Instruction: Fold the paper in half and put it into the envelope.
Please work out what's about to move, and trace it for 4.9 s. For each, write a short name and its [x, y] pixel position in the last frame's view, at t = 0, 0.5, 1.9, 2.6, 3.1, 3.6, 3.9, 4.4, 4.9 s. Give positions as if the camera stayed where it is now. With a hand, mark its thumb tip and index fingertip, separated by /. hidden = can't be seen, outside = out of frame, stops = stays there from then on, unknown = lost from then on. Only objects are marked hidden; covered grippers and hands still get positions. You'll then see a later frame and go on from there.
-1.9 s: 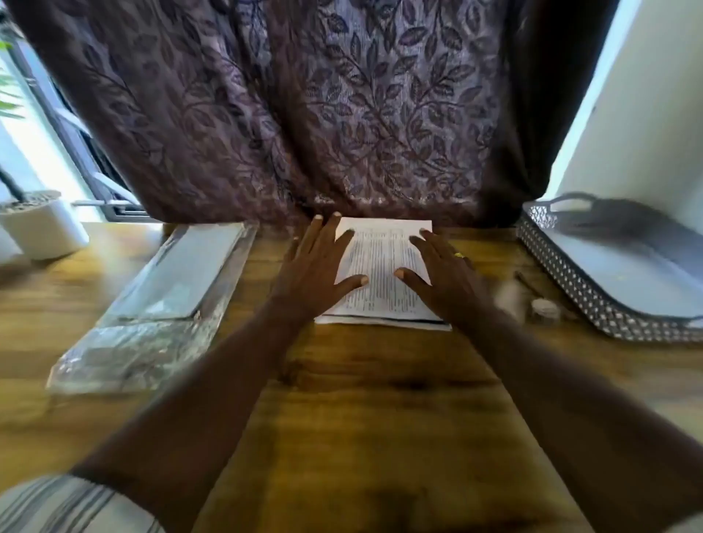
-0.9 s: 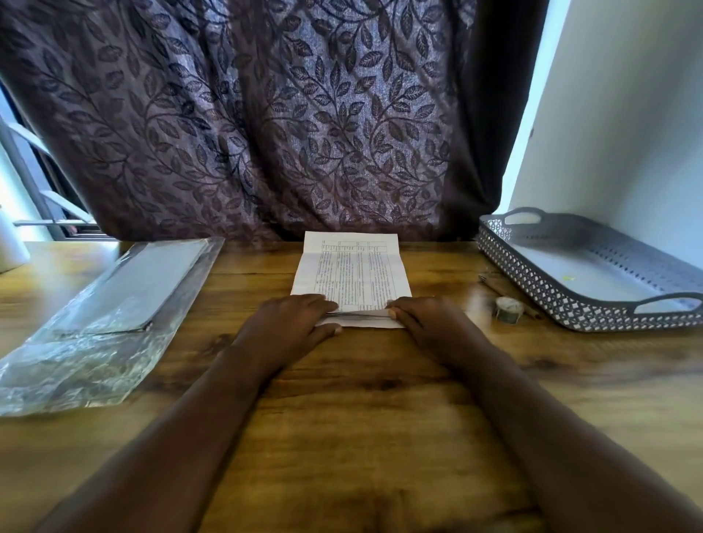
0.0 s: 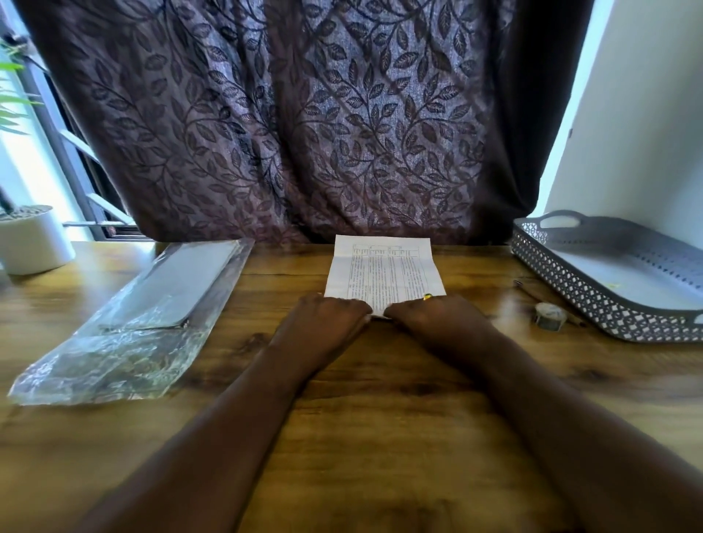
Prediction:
white sheet printed with a table: [383, 275] [384, 311] [397, 354] [400, 342] [402, 340] [398, 346] [393, 347] [406, 353] [390, 351]
paper stack with black WS 17 page: [380, 318] [353, 381] [409, 447] [417, 431] [413, 422] stops
left hand: [367, 314]/[364, 309] [327, 288]/[326, 279] [328, 291]/[326, 272] [343, 271]/[336, 263] [335, 273]/[337, 262] [341, 277]/[338, 273] [347, 275]/[348, 271] [368, 279]/[371, 275] [349, 278]/[349, 277]
right hand: [400, 322]/[386, 308] [413, 380]/[380, 349] [435, 287]/[440, 277] [451, 261]/[454, 275] [447, 272]/[440, 262] [441, 279]/[439, 274] [433, 279]/[434, 268] [386, 279]/[384, 288] [427, 282]/[426, 294]

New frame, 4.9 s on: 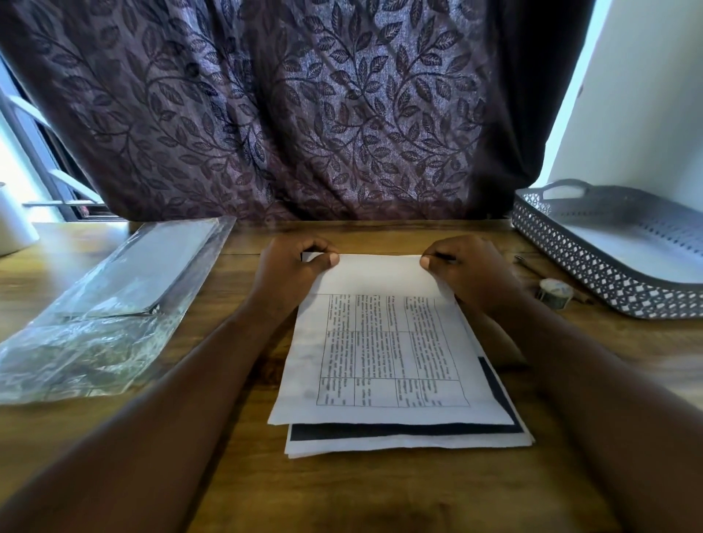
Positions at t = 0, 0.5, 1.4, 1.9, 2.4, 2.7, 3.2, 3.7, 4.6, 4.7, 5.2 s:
white sheet printed with a table: [383, 333] [374, 329] [384, 322] [381, 317] [388, 298] [383, 307] [387, 310] [394, 317] [385, 310] [384, 309] [346, 314]
left hand: [337, 255]/[337, 255] [330, 244]/[329, 238] [323, 246]/[325, 253] [305, 239]/[307, 253] [320, 255]/[323, 249] [309, 260]/[320, 254] [326, 269]/[331, 258] [354, 264]/[358, 265] [336, 262]/[343, 264] [335, 260]/[341, 263] [368, 252]/[370, 258]
right hand: [422, 258]/[422, 271] [427, 255]/[424, 256] [440, 249]/[437, 248] [438, 258]/[440, 258] [450, 248]/[447, 237] [446, 257]/[442, 248] [438, 266]/[436, 258] [389, 256]/[384, 252] [440, 263]/[425, 264] [439, 262]/[423, 263] [393, 254]/[392, 252]

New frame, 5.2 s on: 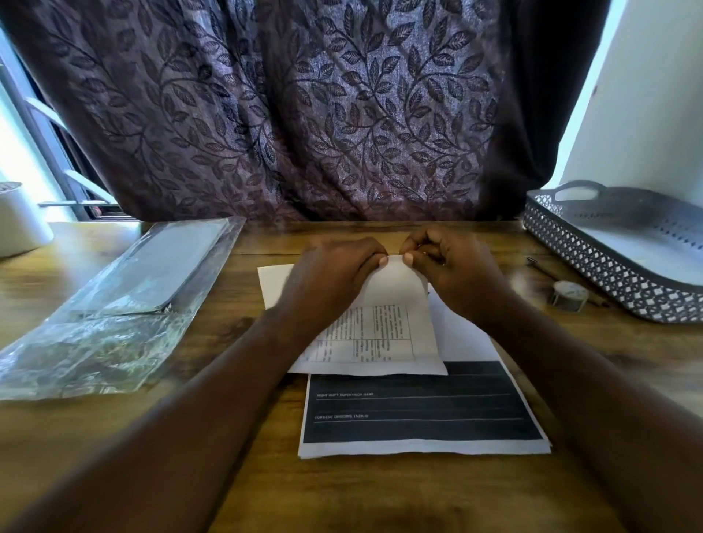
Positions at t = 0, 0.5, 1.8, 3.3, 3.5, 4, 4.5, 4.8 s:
white sheet printed with a table: [357, 314] [397, 291] [396, 273] [391, 298] [391, 293] [362, 299] [396, 276] [398, 273]
left hand: [380, 252]/[381, 258] [328, 242]/[330, 253] [311, 246]/[335, 256] [338, 262]/[344, 266] [349, 251]/[352, 263] [381, 261]/[381, 258] [329, 242]/[330, 256] [336, 254]/[348, 248]
right hand: [405, 255]/[404, 253] [458, 245]/[456, 247] [472, 249]/[445, 254] [452, 268]/[438, 265] [443, 256]/[442, 256] [409, 259]/[406, 257] [462, 237]/[461, 238] [463, 235]/[462, 236]

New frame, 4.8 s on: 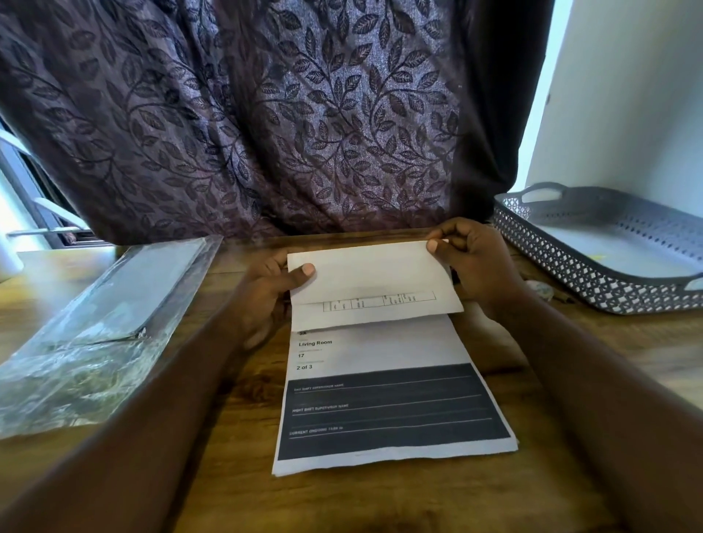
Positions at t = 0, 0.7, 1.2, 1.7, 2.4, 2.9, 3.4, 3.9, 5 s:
white sheet printed with a table: [371, 284] [360, 242] [374, 238] [412, 230] [373, 244] [289, 245] [337, 242] [365, 252] [370, 307]
left hand: [309, 269]/[321, 261] [298, 262]/[307, 247] [326, 267]/[325, 250] [357, 264]/[356, 239] [321, 257]/[318, 244] [350, 253]/[353, 243] [264, 220]/[291, 223] [304, 257]/[306, 248] [302, 274]/[299, 283]
right hand: [431, 243]/[430, 244] [406, 263]/[397, 244] [424, 232]/[412, 226] [391, 238]/[385, 227] [429, 237]/[416, 237] [359, 259]/[342, 275] [396, 254]/[379, 260] [431, 237]/[413, 246] [441, 274]/[443, 278]

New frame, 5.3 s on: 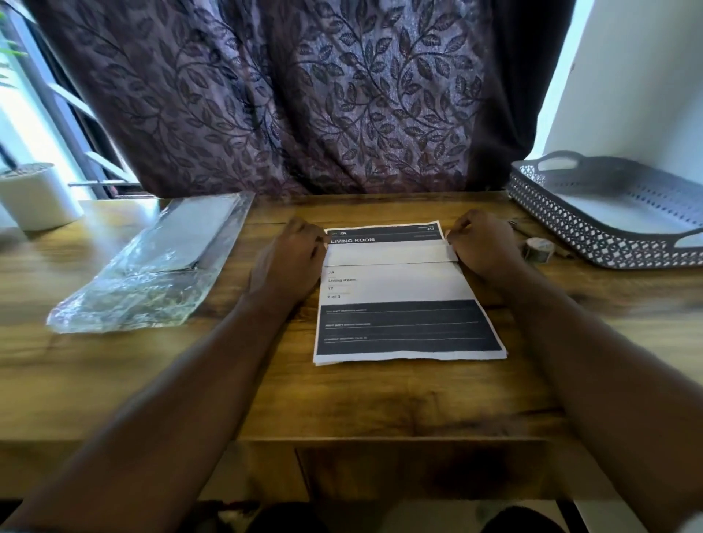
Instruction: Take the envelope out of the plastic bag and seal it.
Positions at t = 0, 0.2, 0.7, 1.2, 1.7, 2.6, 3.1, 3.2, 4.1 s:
white sheet printed with a table: [388, 253] [370, 258] [370, 258] [370, 258] [370, 258] [370, 258] [370, 258] [370, 258] hidden
long white envelope: [182, 232] [182, 232] [182, 232] [182, 232] [176, 232] [83, 262] [180, 161] [228, 159] [327, 273]
left hand: [319, 240]/[320, 245] [297, 255]/[299, 253] [100, 304]/[60, 290] [91, 306]/[70, 291] [101, 302]/[61, 279] [91, 302]/[44, 286] [71, 296]/[36, 279] [82, 289]/[52, 257] [344, 231]/[357, 203]
right hand: [456, 232]/[458, 237] [400, 234]/[401, 239] [154, 314]/[134, 310] [124, 301]/[134, 287] [108, 289]/[135, 276] [8, 254]/[28, 250] outside/[130, 4] outside/[210, 3] [400, 196]/[419, 155]

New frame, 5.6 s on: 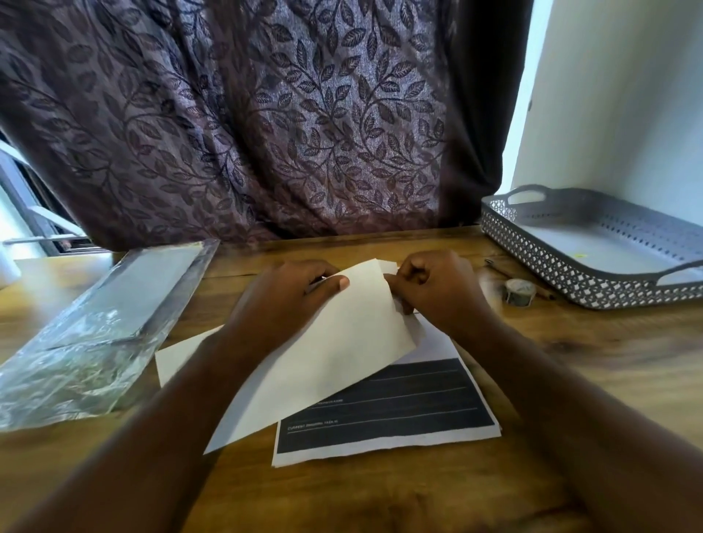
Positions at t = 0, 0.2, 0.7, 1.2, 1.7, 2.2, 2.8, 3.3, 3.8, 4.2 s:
white sheet printed with a table: hidden hidden hidden hidden hidden [367, 304] [371, 294] [420, 231] [407, 231] [396, 246]
long white envelope: [308, 352] [298, 358] [280, 345] [298, 288] [302, 285] [279, 279] [276, 280] [273, 274] [267, 272] [277, 277]
left hand: [344, 274]/[337, 286] [344, 277]/[342, 279] [347, 277]/[344, 275] [360, 353]/[359, 241] [337, 336]/[338, 229] [315, 324]/[291, 218] [314, 325]/[288, 223] [314, 316]/[273, 218] [312, 310]/[272, 220] [321, 318]/[290, 224]
right hand: [383, 279]/[397, 291] [387, 281]/[378, 287] [361, 299]/[344, 298] [402, 250]/[375, 254] [432, 219]/[384, 245] [417, 277]/[417, 275] [407, 305]/[405, 269] [467, 231]/[464, 223] [464, 221]/[457, 216] [462, 220]/[445, 221]

